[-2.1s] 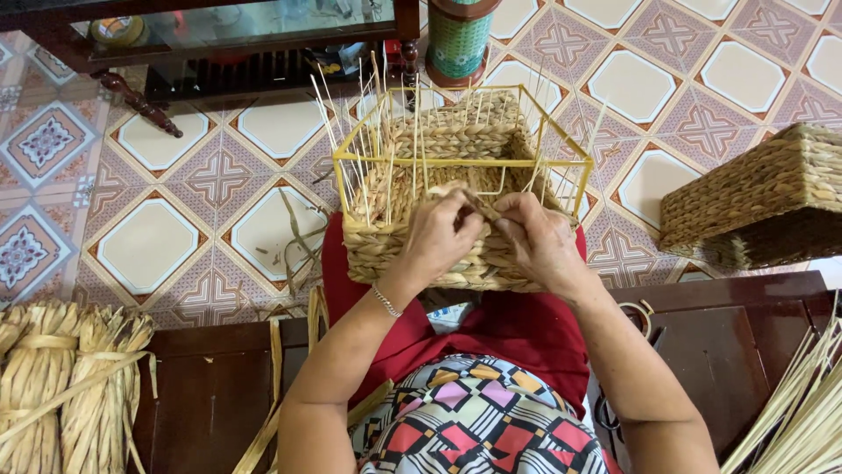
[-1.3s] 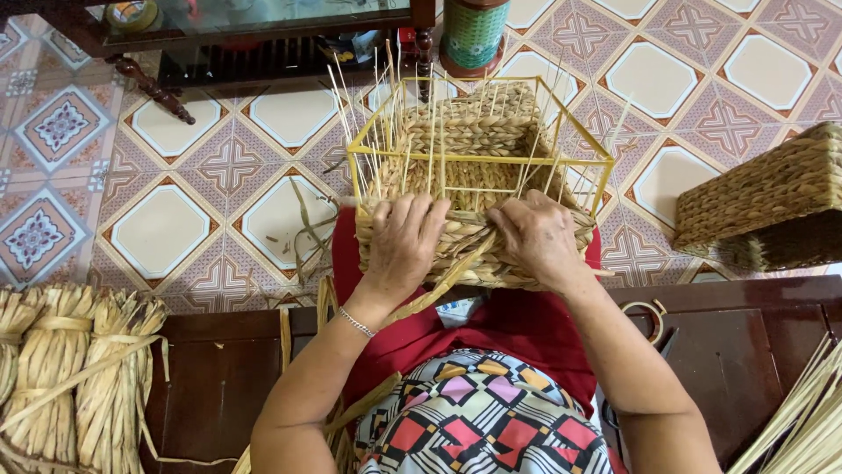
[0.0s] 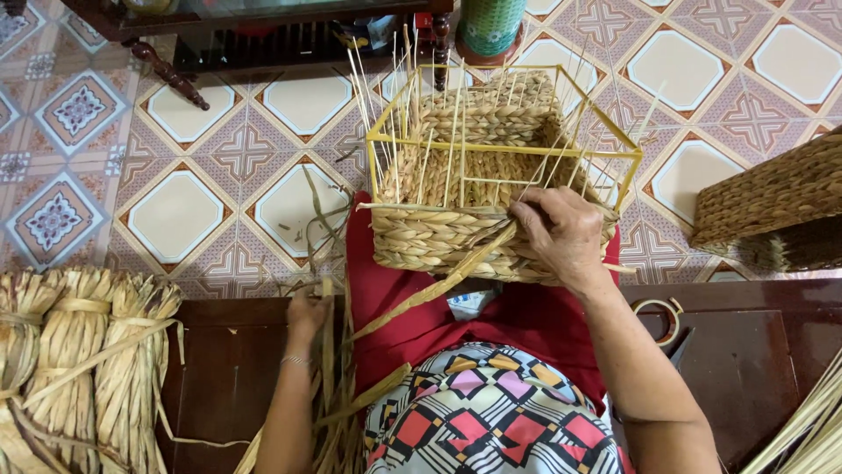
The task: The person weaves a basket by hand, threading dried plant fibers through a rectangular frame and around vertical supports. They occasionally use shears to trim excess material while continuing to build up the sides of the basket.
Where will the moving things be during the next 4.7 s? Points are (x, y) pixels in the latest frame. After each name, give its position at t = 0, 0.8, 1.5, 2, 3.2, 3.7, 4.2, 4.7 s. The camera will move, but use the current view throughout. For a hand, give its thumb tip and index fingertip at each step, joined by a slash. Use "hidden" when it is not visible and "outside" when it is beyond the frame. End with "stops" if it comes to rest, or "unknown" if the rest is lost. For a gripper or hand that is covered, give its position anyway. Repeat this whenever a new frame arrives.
long dried fiber strand: (326, 362) (410, 226) (405, 214) (397, 214) (366, 230) (399, 224) (390, 278) (418, 213)
shorter dried fiber strand: (441, 286) (463, 267) (456, 274) (457, 273) (381, 245) (407, 208) (412, 167) hidden
left hand: (326, 296)/(316, 291) (487, 219)/(482, 208) (488, 204)/(482, 201) (511, 219)/(506, 207) (459, 211)/(463, 202) (473, 232)/(476, 203) (477, 207)/(473, 176) (467, 216)/(475, 216)
right hand: (517, 204)/(523, 196) (518, 227)/(526, 221) (518, 231)/(528, 226) (520, 234)/(524, 226) (496, 227)/(497, 201) (502, 210)/(512, 190) (502, 201)/(519, 197) (487, 225)/(505, 201)

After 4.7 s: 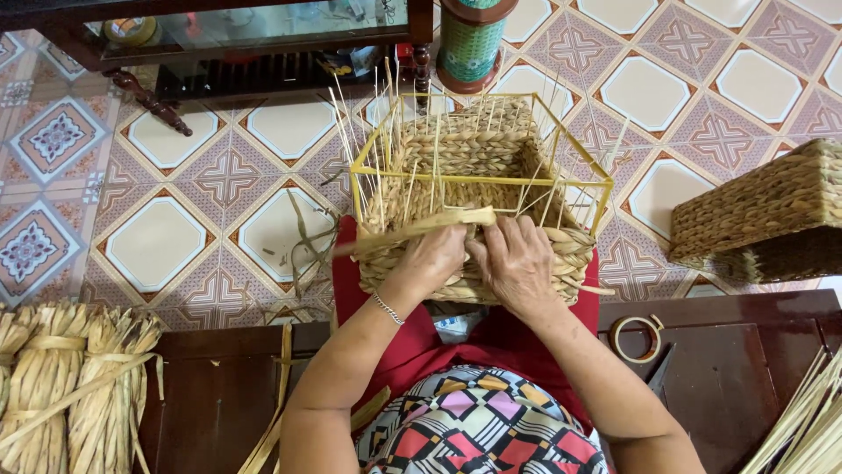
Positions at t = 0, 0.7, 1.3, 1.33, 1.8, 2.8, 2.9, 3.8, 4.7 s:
partly woven basket with yellow wire frame: (478, 198) (481, 196) (479, 197) (479, 197) (479, 197) (471, 194) (471, 195) (492, 197) (493, 190)
long dried fiber strand: (401, 234) (453, 317) (427, 327) (427, 329) (427, 335) (427, 335) (427, 335) (427, 335) (414, 337)
shorter dried fiber strand: hidden hidden (454, 322) (461, 335) (583, 320) (596, 219) (590, 219) (393, 250) (367, 255)
left hand: (453, 233)/(460, 232) (469, 233)/(478, 212) (478, 234)/(472, 222) (476, 236)/(472, 224) (442, 243)/(439, 239) (434, 247)/(434, 238) (444, 250)/(439, 236) (377, 243)/(384, 239) (418, 304)/(410, 289)
right hand: (471, 242)/(488, 219) (502, 232)/(532, 219) (503, 248)/(502, 228) (510, 241)/(508, 226) (503, 232)/(500, 220) (587, 241)/(600, 213) (584, 236)/(580, 223) (604, 230)/(597, 232) (492, 244)/(489, 226)

